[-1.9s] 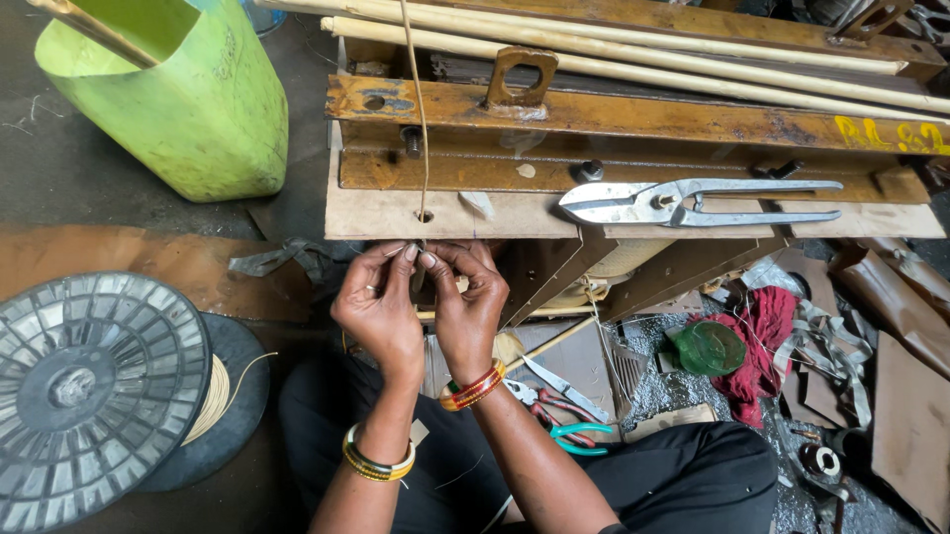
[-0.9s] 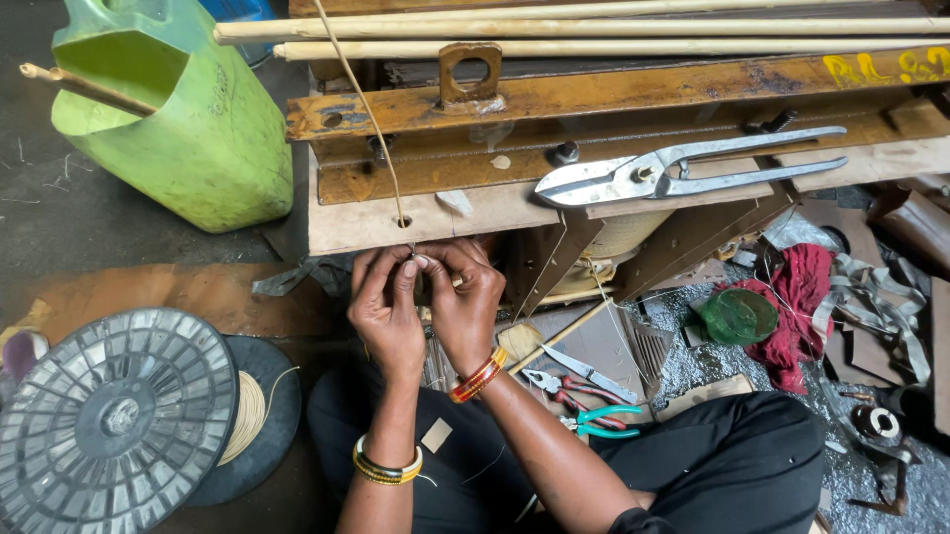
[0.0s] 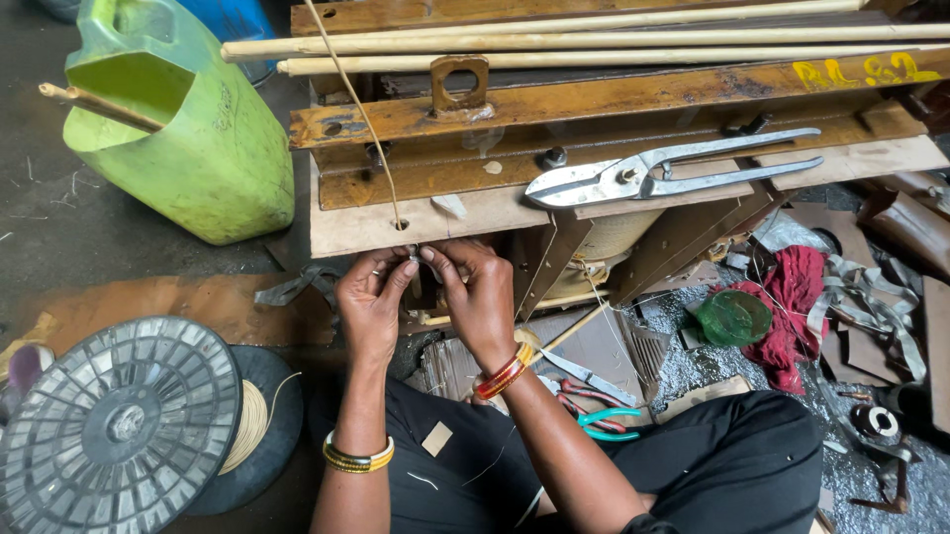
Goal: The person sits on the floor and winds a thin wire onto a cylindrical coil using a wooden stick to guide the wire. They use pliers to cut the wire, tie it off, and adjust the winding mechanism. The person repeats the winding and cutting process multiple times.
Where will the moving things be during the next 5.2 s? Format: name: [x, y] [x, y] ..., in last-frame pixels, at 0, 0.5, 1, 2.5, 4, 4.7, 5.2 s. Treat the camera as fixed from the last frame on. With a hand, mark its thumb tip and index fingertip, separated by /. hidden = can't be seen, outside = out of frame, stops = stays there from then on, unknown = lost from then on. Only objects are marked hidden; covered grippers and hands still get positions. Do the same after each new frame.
left hand: [413, 267]/[405, 251] [413, 262]/[412, 251] [407, 271]/[401, 259] [413, 258]/[404, 250] [400, 250]/[401, 245] [415, 258]/[397, 252] [399, 247]/[399, 244]
right hand: [432, 253]/[431, 245] [431, 259]/[431, 256] [404, 289]/[406, 275] [437, 252]/[436, 246] [426, 268]/[422, 245] [432, 249]/[429, 262] [431, 259]/[431, 244]

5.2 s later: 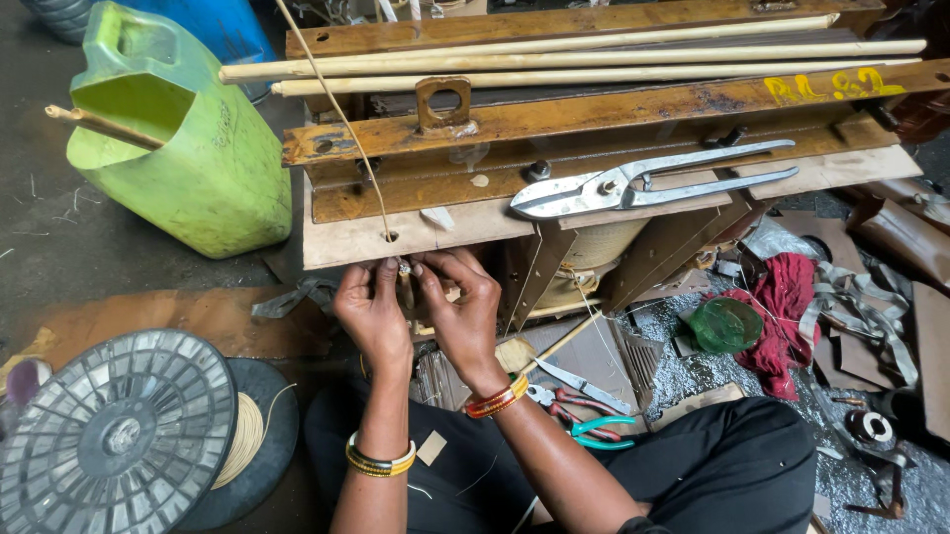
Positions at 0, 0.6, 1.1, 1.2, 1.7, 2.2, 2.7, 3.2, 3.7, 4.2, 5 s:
right hand: [423, 270]/[423, 256] [414, 256]/[424, 248] [416, 287]/[426, 277] [422, 272]/[429, 261] [426, 262]/[427, 253] [417, 272]/[437, 275] [420, 268]/[421, 255] stops

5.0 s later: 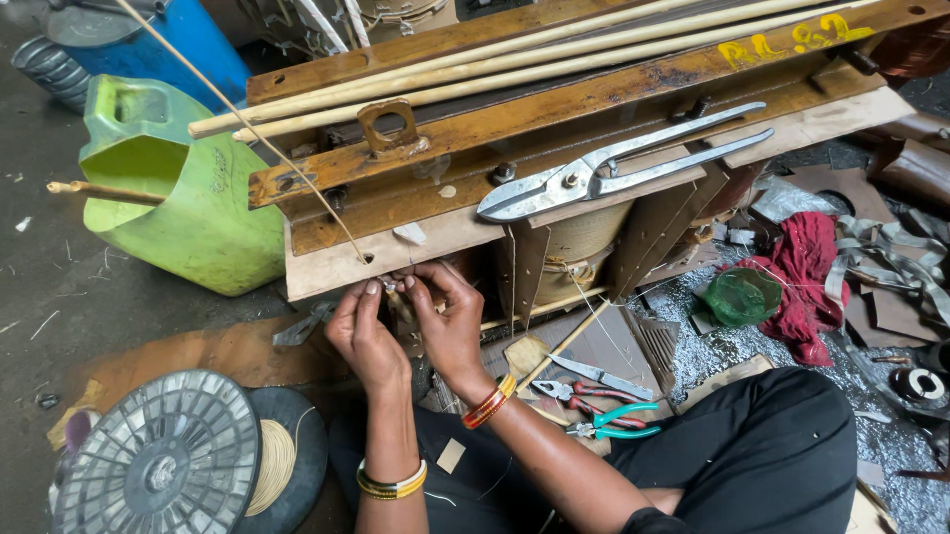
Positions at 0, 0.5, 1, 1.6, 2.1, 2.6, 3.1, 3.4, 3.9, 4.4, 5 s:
white-sleeved coil lead wire: [392, 283] [389, 279] [395, 288] [411, 298] [402, 300] [389, 303] [389, 305] [387, 307] [383, 305] [381, 308] [420, 296]
left hand: [374, 283]/[379, 278] [389, 288]/[382, 281] [376, 287]/[375, 285] [374, 277]/[370, 277] [370, 287]/[372, 278] [339, 285]/[353, 291] [342, 285]/[351, 285] [343, 283]/[352, 286] [345, 290]/[346, 299] [336, 292]/[336, 295] [378, 283]/[392, 276]
right hand: [409, 279]/[407, 272] [401, 271]/[402, 272] [390, 308]/[399, 302] [453, 324]/[453, 317] [558, 357]/[556, 350] [596, 396]/[591, 384] [604, 389]/[600, 382] [607, 386]/[604, 379] [615, 387]/[612, 382] [605, 437]/[594, 405] [545, 433]/[523, 396]

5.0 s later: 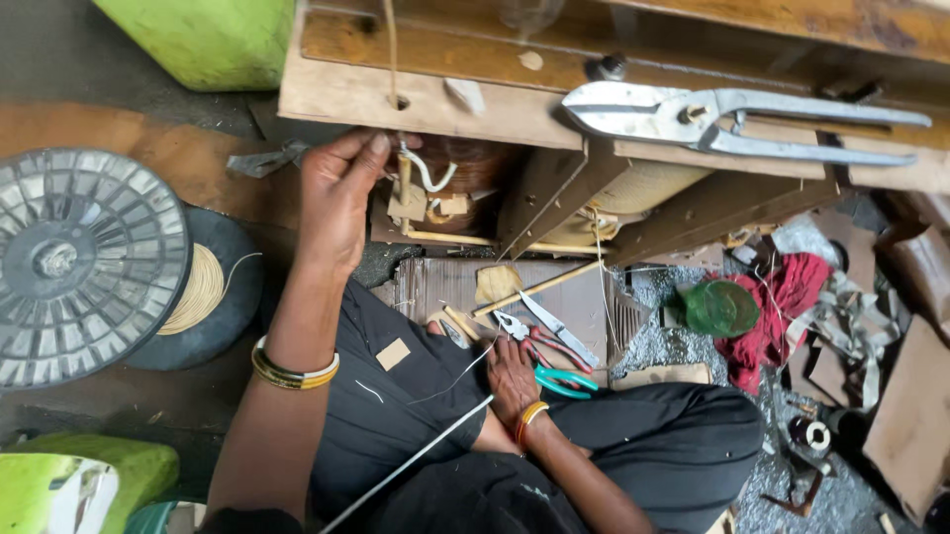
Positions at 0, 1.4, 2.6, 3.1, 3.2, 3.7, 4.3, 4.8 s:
teal-handled long-nose pliers: hidden [435, 254] [394, 241] [401, 244] [407, 246] [338, 217] [316, 169] [305, 175]
left hand: [385, 143]/[404, 142] [448, 188]/[459, 179] [429, 185]/[444, 164] [412, 179]/[436, 155] [414, 166]/[439, 142] [368, 245]/[338, 216] [301, 182]/[295, 140] [298, 183]/[312, 191]
right hand: [488, 363]/[481, 322] [444, 256]/[418, 279] [439, 228]/[383, 246] [445, 233]/[389, 275] [448, 237]/[394, 278] [368, 216]/[328, 200] [366, 161]/[334, 146] [381, 158]/[327, 169]

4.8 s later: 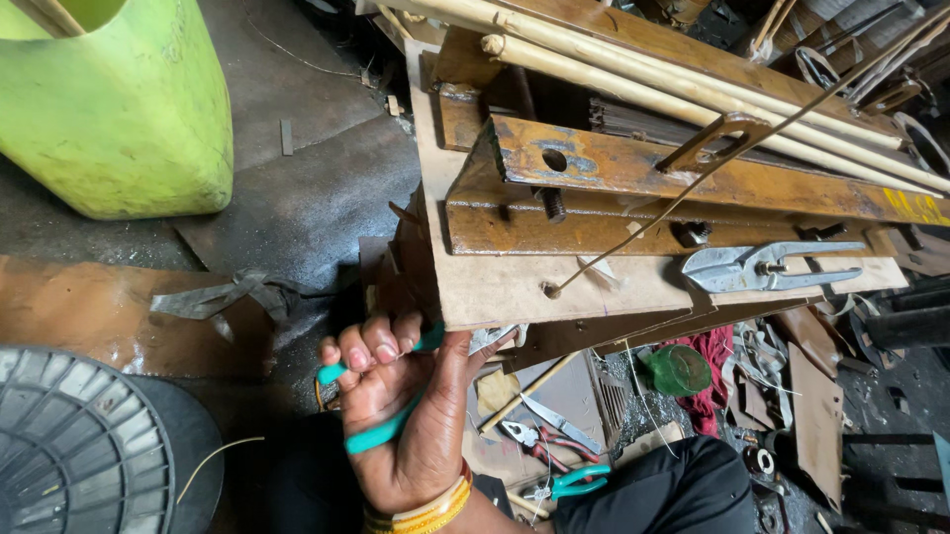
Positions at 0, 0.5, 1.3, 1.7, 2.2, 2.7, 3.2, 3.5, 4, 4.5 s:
teal-handled long-nose pliers: [416, 368] [459, 420] [537, 403] [553, 392] [572, 384] [515, 410] [465, 381] [468, 395] [505, 412] [697, 512]
left hand: [349, 356]/[357, 358] [364, 384]/[378, 392] [483, 334]/[488, 316] [480, 340]/[478, 325] [477, 343]/[470, 319] [459, 342]/[465, 312] [360, 389]/[347, 411] [370, 393]/[363, 405] [463, 350]/[473, 331] [473, 319]/[481, 305]
right hand: [472, 324]/[412, 345] [493, 360]/[394, 358] [524, 379]/[510, 448] [535, 365]/[553, 441] [536, 378]/[501, 453] [471, 387]/[407, 421] [460, 350]/[397, 361] [484, 353]/[420, 387] [507, 362]/[468, 434] [518, 417]/[445, 454]

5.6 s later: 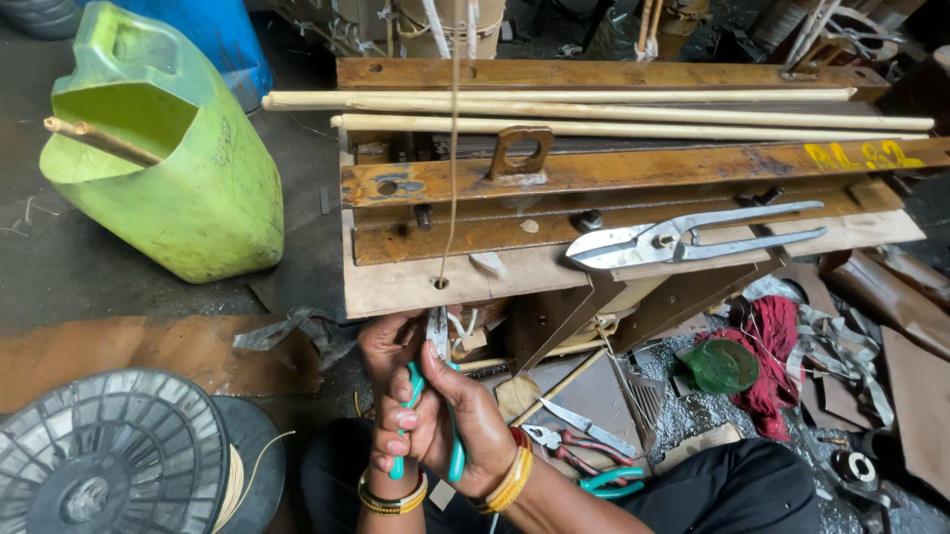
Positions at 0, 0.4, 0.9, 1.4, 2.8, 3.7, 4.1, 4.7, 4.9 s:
teal-handled long-nose pliers: [430, 378] [564, 448] [651, 477] [651, 477] [651, 477] [651, 477] [583, 481] [592, 422] [592, 422]
long thin wooden stick: [558, 387] [558, 387] [558, 387] [590, 401] [582, 398] stops
short cream stick-like sleeve: hidden hidden hidden hidden [739, 488] [642, 485] [486, 522] [550, 510] [554, 505]
white-sleeved coil lead wire: [462, 326] [438, 325] stops
left hand: [440, 331]/[440, 317] [396, 317]/[368, 336] [377, 292]/[361, 289] [525, 500]/[534, 487] [667, 517]/[657, 449] [612, 502]/[612, 475] [464, 465]/[474, 441] [566, 509]/[572, 493] [564, 505]/[573, 490]
right hand: [428, 335]/[398, 390] [524, 450]/[527, 474] [571, 440]/[575, 424] [592, 401]/[581, 389] outside/[714, 526] [629, 495]/[611, 491] [555, 504]/[582, 460] [574, 495]/[570, 489] [587, 486]/[581, 465]

